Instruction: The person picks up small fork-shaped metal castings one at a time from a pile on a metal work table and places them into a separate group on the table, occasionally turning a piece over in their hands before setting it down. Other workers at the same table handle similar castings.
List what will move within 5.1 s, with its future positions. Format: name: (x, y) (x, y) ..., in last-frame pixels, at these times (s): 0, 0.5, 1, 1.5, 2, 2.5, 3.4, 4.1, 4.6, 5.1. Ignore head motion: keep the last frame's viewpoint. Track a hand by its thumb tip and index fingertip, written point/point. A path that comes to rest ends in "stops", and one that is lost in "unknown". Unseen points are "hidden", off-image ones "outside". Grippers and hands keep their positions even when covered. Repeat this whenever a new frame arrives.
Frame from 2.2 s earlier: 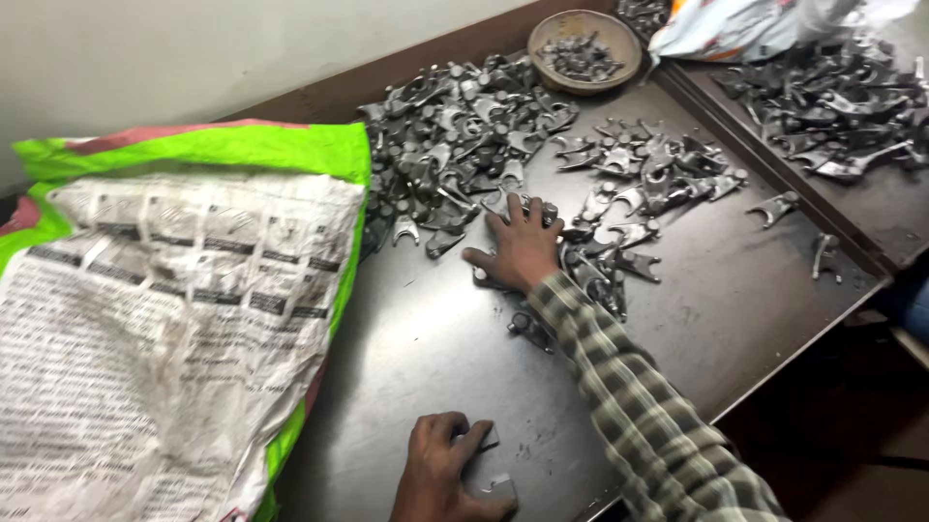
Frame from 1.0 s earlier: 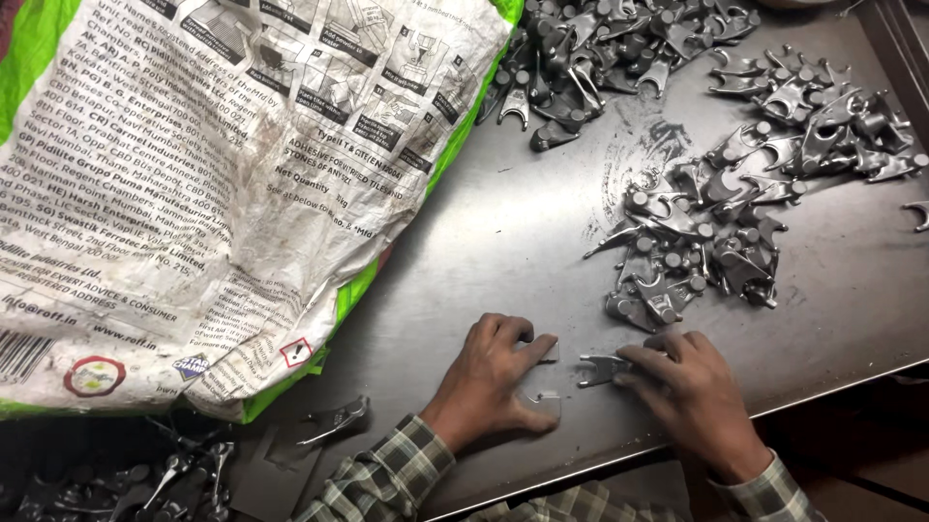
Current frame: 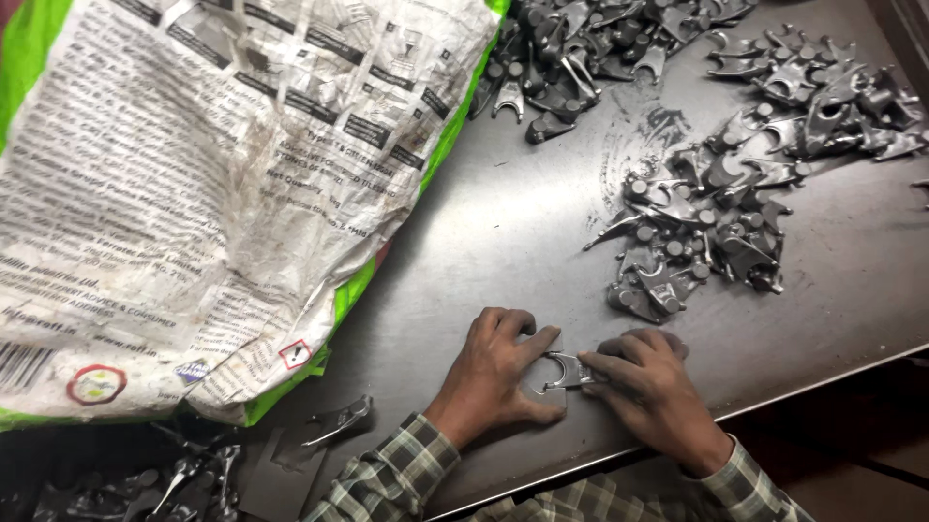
fork-shaped metal casting: (575, 373) (751, 375) hidden hidden hidden hidden hidden hidden hidden hidden
fork-shaped metal casting: hidden (660, 364) (608, 367) (590, 372) (594, 365) hidden hidden hidden hidden hidden
fork-shaped metal casting: (630, 300) (630, 300) (630, 300) (630, 300) (630, 300) (621, 301) (587, 370) (730, 371) (667, 371) (600, 394)
fork-shaped metal casting: hidden hidden hidden hidden hidden hidden (665, 294) (665, 294) (633, 343) (568, 367)
right hand: (594, 389)/(587, 357) (710, 372)/(711, 357) (632, 395)/(623, 358) (611, 388)/(603, 358) (619, 387)/(613, 351) (643, 330)/(624, 281) (603, 386)/(599, 353) (715, 324)/(718, 314) (649, 366)/(644, 324) (591, 395)/(579, 349)

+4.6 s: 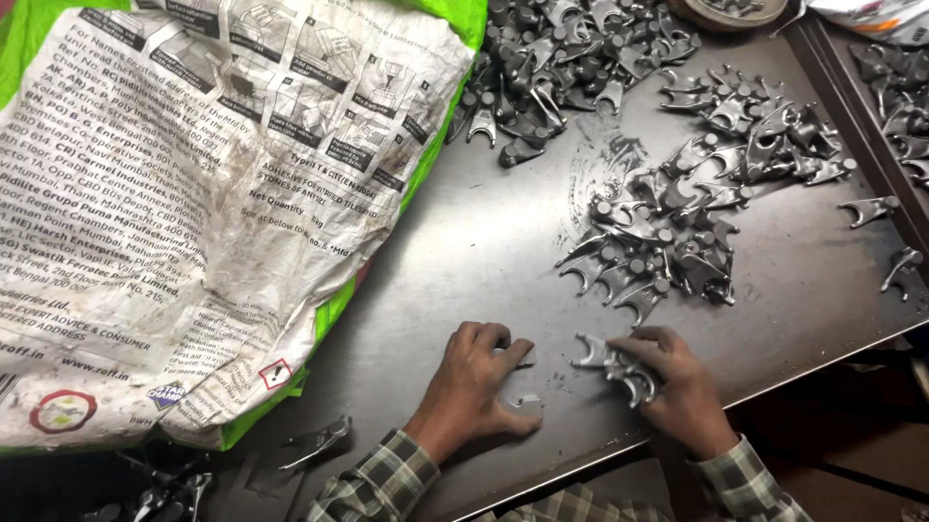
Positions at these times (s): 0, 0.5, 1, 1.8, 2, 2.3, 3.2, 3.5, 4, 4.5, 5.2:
fork-shaped metal casting: (636, 381) (573, 406) (771, 342) hidden hidden hidden hidden hidden hidden hidden hidden
fork-shaped metal casting: (604, 355) (543, 381) (775, 319) hidden hidden hidden hidden hidden hidden hidden hidden
fork-shaped metal casting: hidden hidden (627, 304) (627, 304) (627, 308) (628, 311) (543, 383) (594, 366) hidden hidden hidden
fork-shaped metal casting: hidden hidden hidden hidden hidden (608, 296) (608, 296) (608, 296) (599, 338) (549, 383) hidden
left hand: (528, 424)/(523, 348) (523, 426)/(517, 345) (470, 355)/(497, 339) (505, 422)/(501, 346) (512, 424)/(506, 349) (516, 425)/(510, 349) (525, 429)/(521, 347) stops
right hand: (619, 378)/(613, 338) (566, 408)/(553, 364) (771, 332)/(783, 293) (592, 235)/(608, 200) (597, 267)/(605, 227) (646, 318)/(642, 281) (555, 401)/(551, 369) (599, 363)/(592, 343) (605, 349)/(612, 319) (561, 399)/(558, 366) (645, 312)/(620, 272)

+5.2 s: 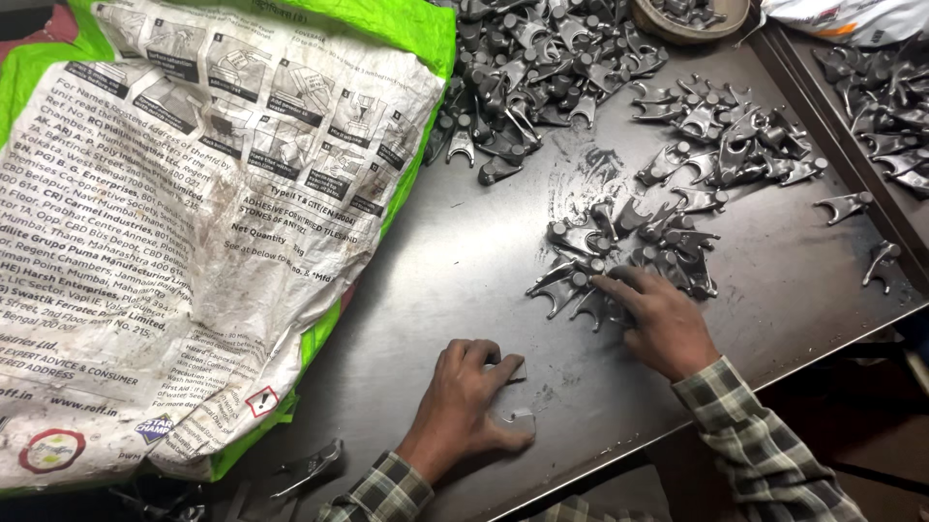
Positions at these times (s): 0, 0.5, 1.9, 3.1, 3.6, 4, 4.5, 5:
fork-shaped metal casting: (595, 304) (552, 396) (603, 409) hidden hidden hidden hidden hidden
fork-shaped metal casting: (674, 319) (674, 319) (674, 319) (674, 319) (659, 318) (600, 374) (564, 390) (563, 383)
left hand: (523, 438)/(515, 362) (526, 439)/(517, 362) (525, 440)/(518, 362) (485, 421)/(483, 360) (503, 444)/(500, 362) (516, 443)/(506, 364) (523, 441)/(514, 362) (523, 441)/(514, 362)
right hand: (634, 319)/(606, 280) (573, 410)/(569, 377) (591, 405)/(580, 370) (849, 222)/(869, 185) (647, 330)/(653, 294) (604, 365)/(614, 347) (579, 409)/(575, 373) (576, 396)/(573, 367)

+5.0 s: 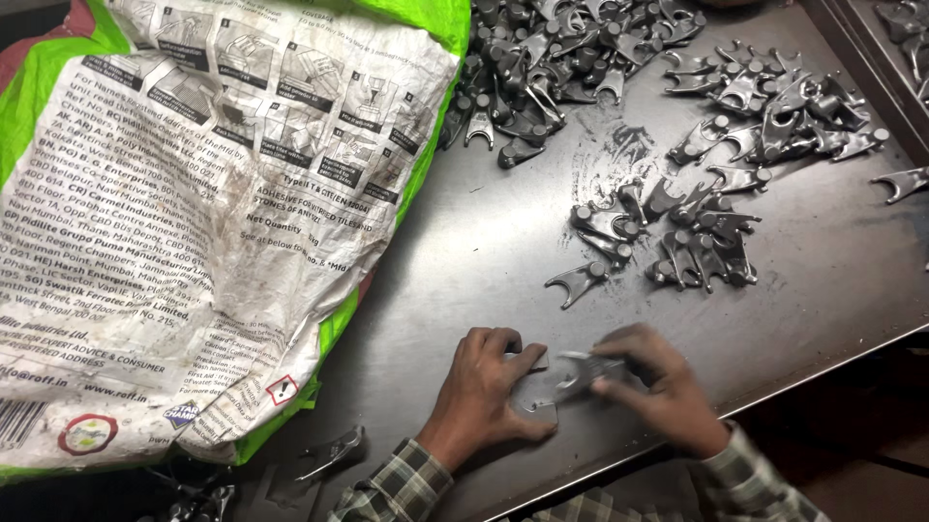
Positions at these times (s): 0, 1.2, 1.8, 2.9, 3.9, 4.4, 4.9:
fork-shaped metal casting: (578, 281) (567, 384) hidden hidden hidden hidden hidden
fork-shaped metal casting: hidden (666, 268) (679, 301) (588, 379) (648, 361) hidden hidden
fork-shaped metal casting: hidden hidden hidden hidden (660, 265) (669, 262) (601, 334)
left hand: (545, 429)/(536, 350) (544, 427)/(536, 348) (532, 430)/(527, 351) (534, 428)/(526, 350) (508, 407)/(514, 351) (523, 424)/(522, 350) (542, 428)/(533, 346)
right hand: (600, 385)/(598, 356) (580, 399)/(578, 367) (649, 322)/(659, 293) (604, 401)/(597, 359) (681, 371)/(658, 334) (677, 251)/(701, 220) (614, 350)/(617, 319)

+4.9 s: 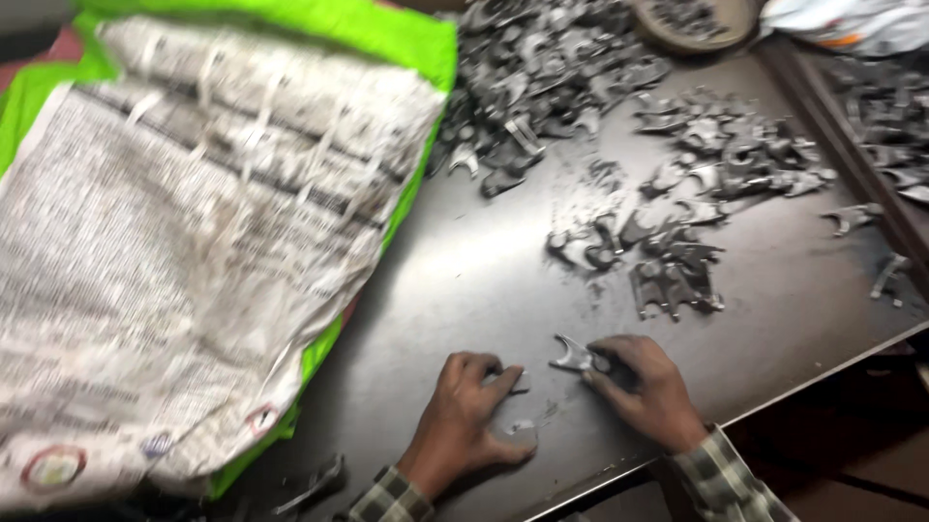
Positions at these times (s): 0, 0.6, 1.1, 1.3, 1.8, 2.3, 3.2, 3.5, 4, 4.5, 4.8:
fork-shaped metal casting: (579, 358) (551, 405) hidden hidden hidden hidden hidden hidden hidden hidden hidden
fork-shaped metal casting: (647, 289) (647, 289) (648, 290) (633, 312) (594, 367) (537, 400) (669, 335) (617, 399) hidden hidden hidden
fork-shaped metal casting: (676, 289) (676, 289) (676, 289) (676, 289) (676, 289) (676, 289) (638, 326) (584, 393) (536, 404) hidden hidden
left hand: (523, 454)/(514, 371) (523, 451)/(513, 370) (505, 443)/(500, 366) (480, 392)/(494, 358) (519, 444)/(509, 366) (521, 444)/(510, 366) (521, 445)/(510, 366) (527, 443)/(512, 364) (509, 444)/(502, 365) (481, 403)/(486, 359) (497, 439)/(491, 363)
right hand: (591, 374)/(594, 343) (564, 421)/(557, 393) (626, 299)/(636, 275) (607, 283)/(625, 258) (601, 387)/(603, 343) (556, 419)/(545, 383) (661, 346)/(655, 310) (603, 406)/(603, 371) (553, 417)/(540, 381) (854, 237)/(870, 210) (719, 277)/(748, 254)

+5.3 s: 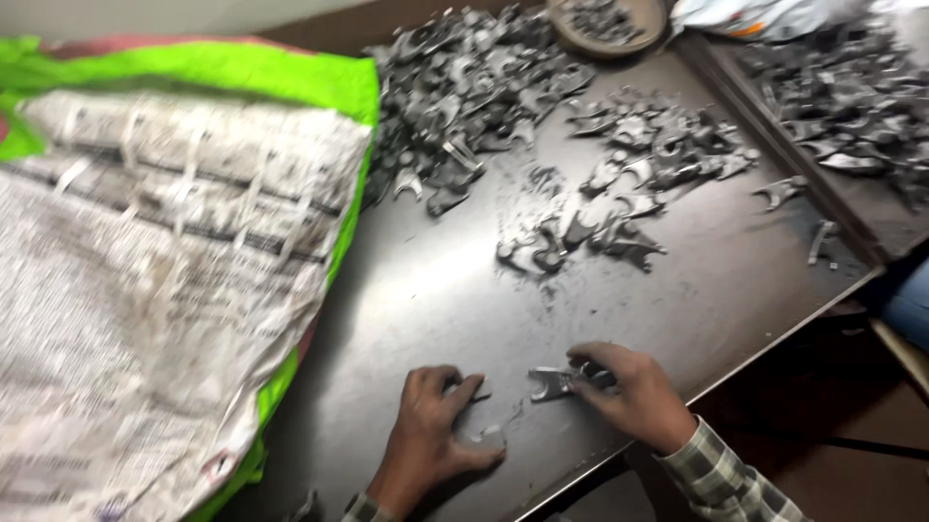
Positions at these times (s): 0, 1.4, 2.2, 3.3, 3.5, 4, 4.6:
fork-shaped metal casting: (520, 258) (537, 305) (510, 405) (566, 407) (543, 411) hidden hidden
fork-shaped metal casting: hidden (543, 264) (543, 264) (532, 398) (509, 402) (742, 249) hidden
left hand: (492, 458)/(475, 380) (506, 451)/(490, 376) (509, 446)/(491, 373) (510, 448)/(493, 375) (506, 447)/(487, 374) (493, 444)/(473, 372) (472, 390)/(487, 366)
right hand: (580, 386)/(577, 349) (535, 316)/(533, 286) (538, 416)/(527, 385) (566, 406)/(554, 374) (551, 412)/(526, 381) (734, 242)/(737, 210) (591, 120)/(630, 87)

